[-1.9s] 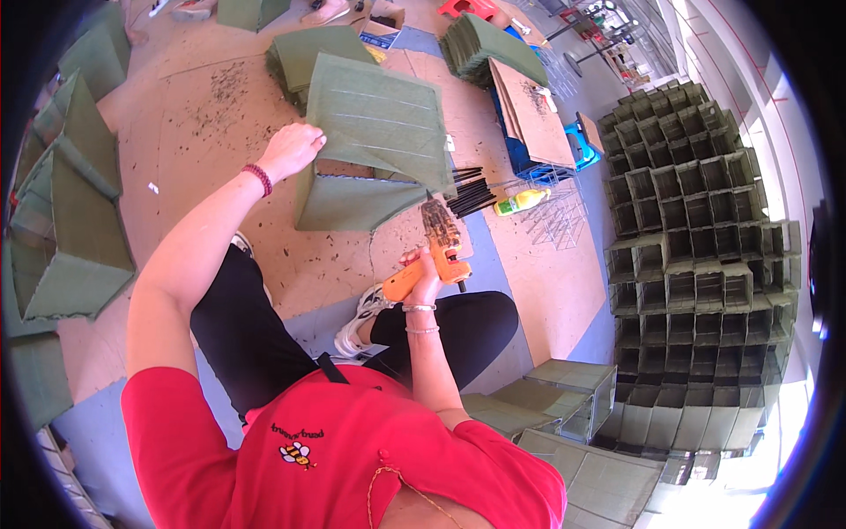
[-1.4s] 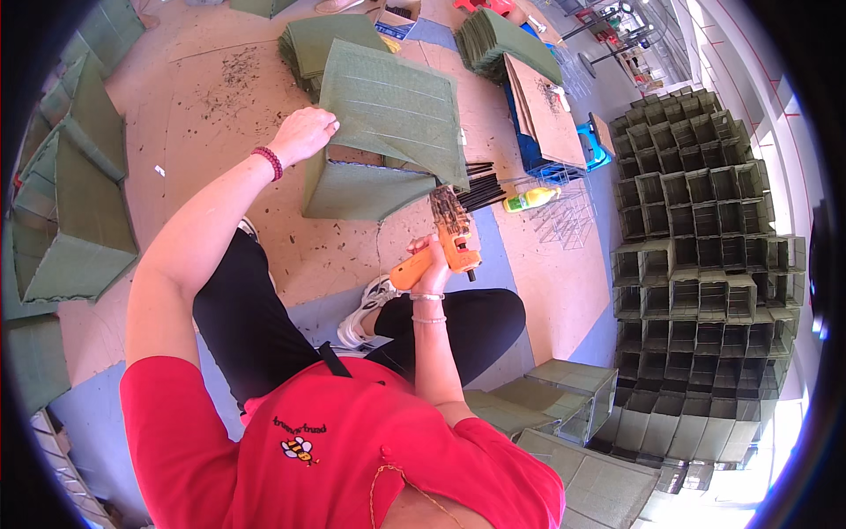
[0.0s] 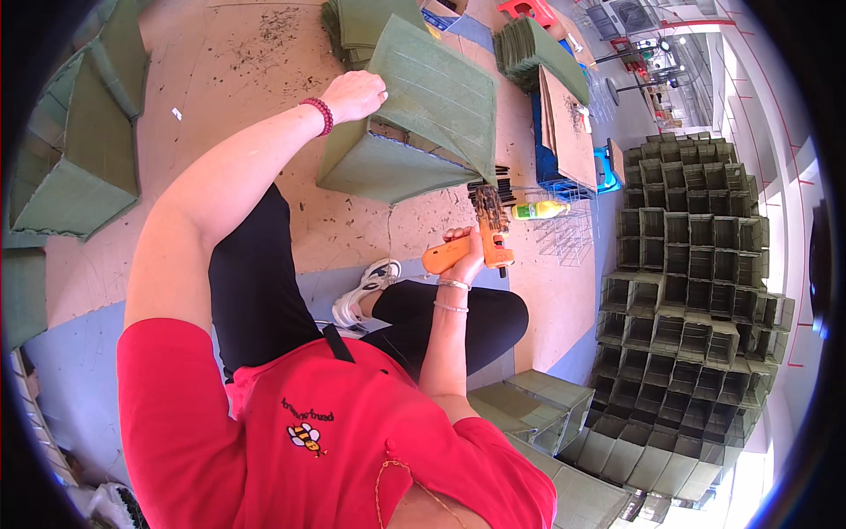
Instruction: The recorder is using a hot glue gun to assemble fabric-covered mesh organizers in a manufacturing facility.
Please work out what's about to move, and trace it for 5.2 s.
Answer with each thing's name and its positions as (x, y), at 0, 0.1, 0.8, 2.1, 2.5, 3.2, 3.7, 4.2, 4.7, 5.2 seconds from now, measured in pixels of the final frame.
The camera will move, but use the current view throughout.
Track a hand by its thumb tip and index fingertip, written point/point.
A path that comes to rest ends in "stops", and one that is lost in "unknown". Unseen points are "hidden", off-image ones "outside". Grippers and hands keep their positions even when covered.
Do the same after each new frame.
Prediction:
orange hot glue gun: (488, 231) (489, 232) (498, 235) (484, 233) (483, 232) (492, 233) (488, 235) (479, 248) (504, 240) (479, 232)
left hand: (383, 94)/(370, 97) (383, 94)/(370, 97) (386, 90)/(373, 95) (387, 90)/(375, 93) (385, 91)/(373, 95) (383, 92)/(372, 95) (386, 92)/(373, 95) (369, 112)/(369, 111) (354, 127)/(361, 124) (334, 132)/(355, 123)
right hand: (477, 228)/(467, 234) (478, 228)/(469, 234) (487, 229)/(477, 234) (471, 228)/(460, 234) (469, 227)/(459, 233) (481, 229)/(471, 234) (474, 233)/(465, 238) (465, 257)/(459, 248) (502, 245)/(491, 231) (485, 238)/(470, 223)

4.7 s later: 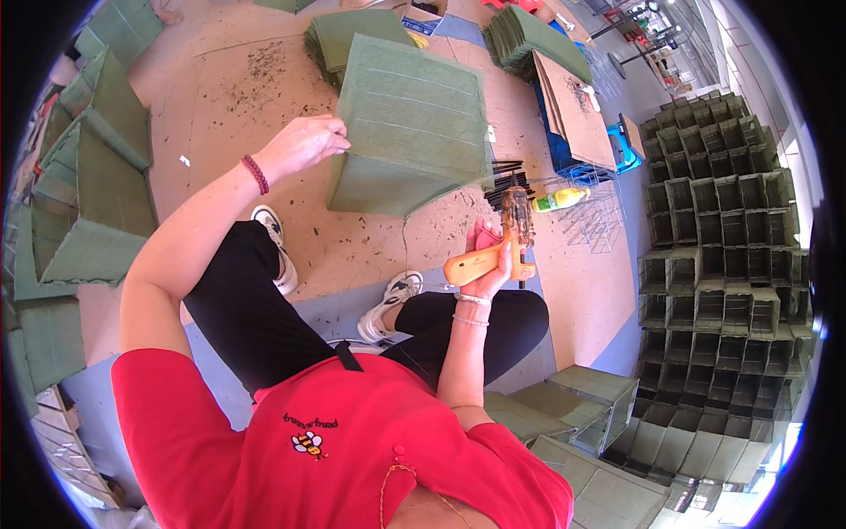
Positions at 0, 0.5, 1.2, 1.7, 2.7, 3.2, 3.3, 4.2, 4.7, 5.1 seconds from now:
orange hot glue gun: (512, 238) (486, 233) (472, 230) (474, 229) (469, 230) (461, 229) (456, 228) (408, 224) (390, 222) (381, 221)
left hand: (337, 150)/(344, 146) (319, 159)/(337, 146) (318, 162)/(336, 151) (318, 163)/(335, 151) (320, 162)/(335, 150) (319, 161)/(335, 150) (319, 160)/(335, 149) (320, 159)/(335, 148) (319, 160)/(334, 148) (310, 158)/(324, 145)
right hand: (510, 243)/(498, 230) (493, 238)/(475, 225) (482, 236)/(467, 223) (486, 235)/(472, 221) (483, 235)/(467, 221) (470, 236)/(456, 223) (466, 235)/(451, 221) (417, 227)/(403, 221) (394, 224)/(379, 221) (387, 221)/(371, 220)

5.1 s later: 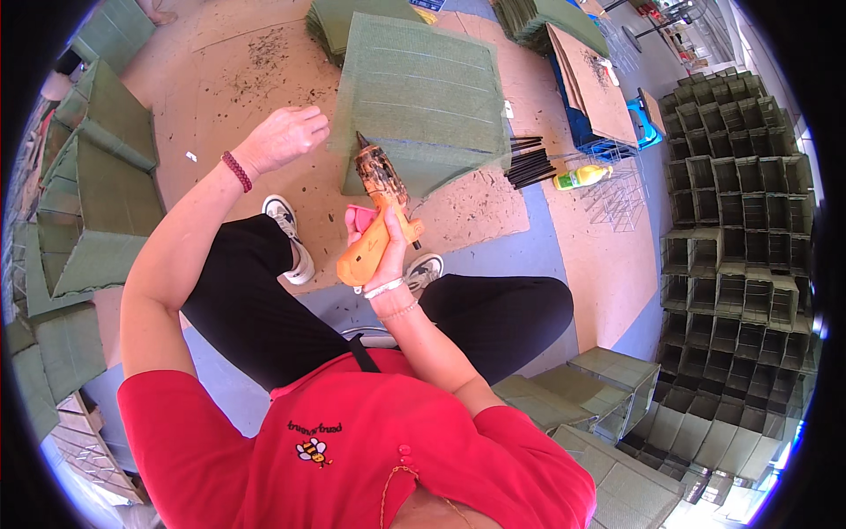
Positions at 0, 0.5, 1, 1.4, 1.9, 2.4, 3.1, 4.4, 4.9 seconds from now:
orange hot glue gun: (386, 206) (369, 237) (478, 211) (500, 207) (497, 209) (495, 211) (495, 217) (518, 160) (569, 158)
left hand: (308, 146)/(321, 132) (290, 99)/(288, 97) (318, 89)/(312, 98) (328, 83)/(320, 96) (350, 82)/(348, 89) (346, 85)/(347, 92) (353, 75)/(348, 84) (353, 49)/(353, 51) (324, 129)/(319, 84)
right hand: (392, 207)/(376, 205) (375, 235)/(359, 234) (487, 218)/(473, 207) (512, 216)/(495, 202) (509, 218)/(495, 210) (505, 217)/(492, 208) (501, 216)/(488, 195) (520, 162)/(521, 150) (561, 151)/(557, 141)

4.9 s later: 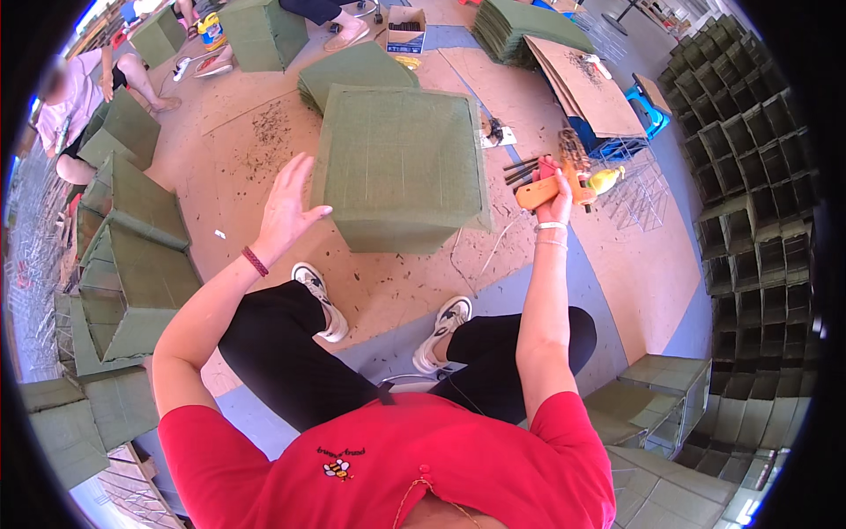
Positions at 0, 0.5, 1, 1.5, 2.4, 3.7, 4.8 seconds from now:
orange hot glue gun: (568, 175) (502, 288) (383, 277) (360, 266) (356, 267) hidden (375, 268)
left hand: (323, 205)/(308, 164) (324, 220)/(340, 202) (321, 201)/(329, 193) stops
right hand: (558, 170)/(553, 160) (472, 300)/(478, 286) (366, 304)/(371, 287) (346, 289)/(354, 276) (341, 291)/(351, 278) unknown

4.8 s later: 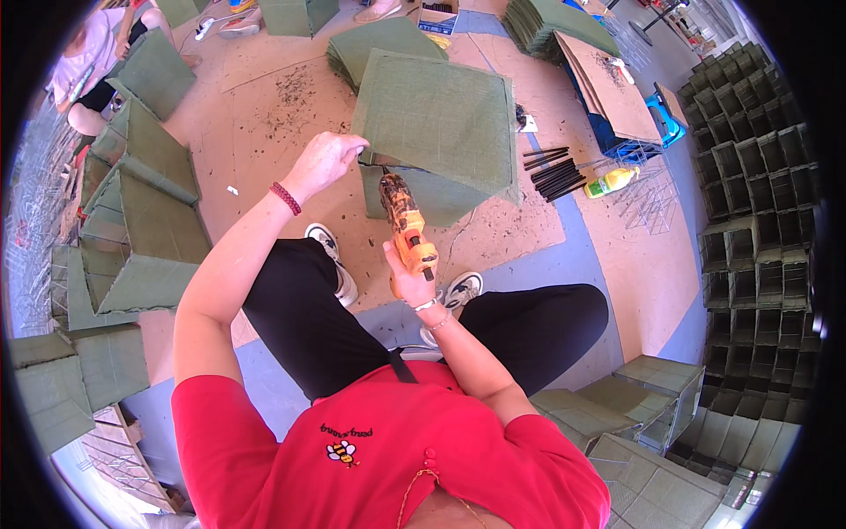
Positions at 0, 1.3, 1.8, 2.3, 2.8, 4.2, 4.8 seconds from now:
orange hot glue gun: (406, 226) (417, 227) (426, 227) (415, 227) (431, 227) (435, 229) (443, 229)
right hand: (386, 245)/(395, 240) (394, 248)/(403, 244) (401, 247)/(410, 243) (392, 248)/(401, 245) (405, 248)/(414, 243) (410, 249)/(418, 246) (418, 249)/(423, 247)

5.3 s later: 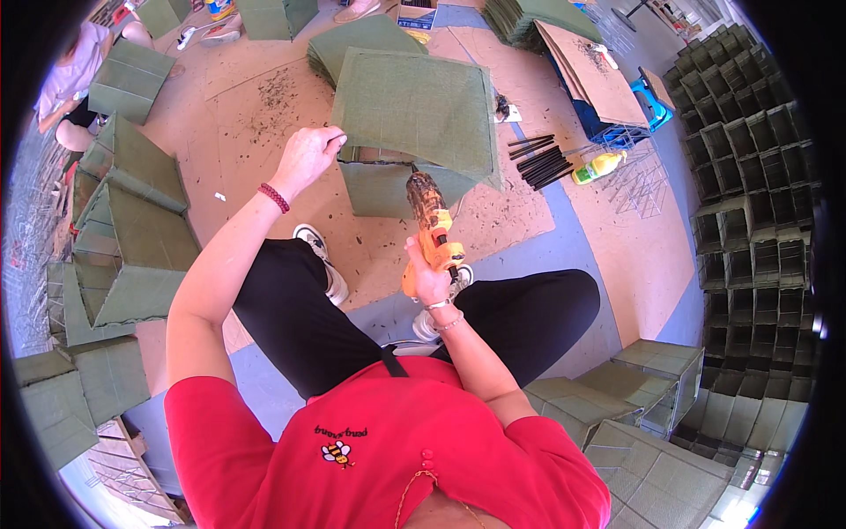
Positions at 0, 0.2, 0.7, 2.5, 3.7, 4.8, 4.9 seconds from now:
orange hot glue gun: (431, 222) (433, 223) (408, 230) (445, 225) (538, 146) (740, 127) (738, 139)
green fabric-covered mesh organizer box: (414, 130) (414, 130) (390, 131) hidden (413, 107) (434, 113) (423, 112)

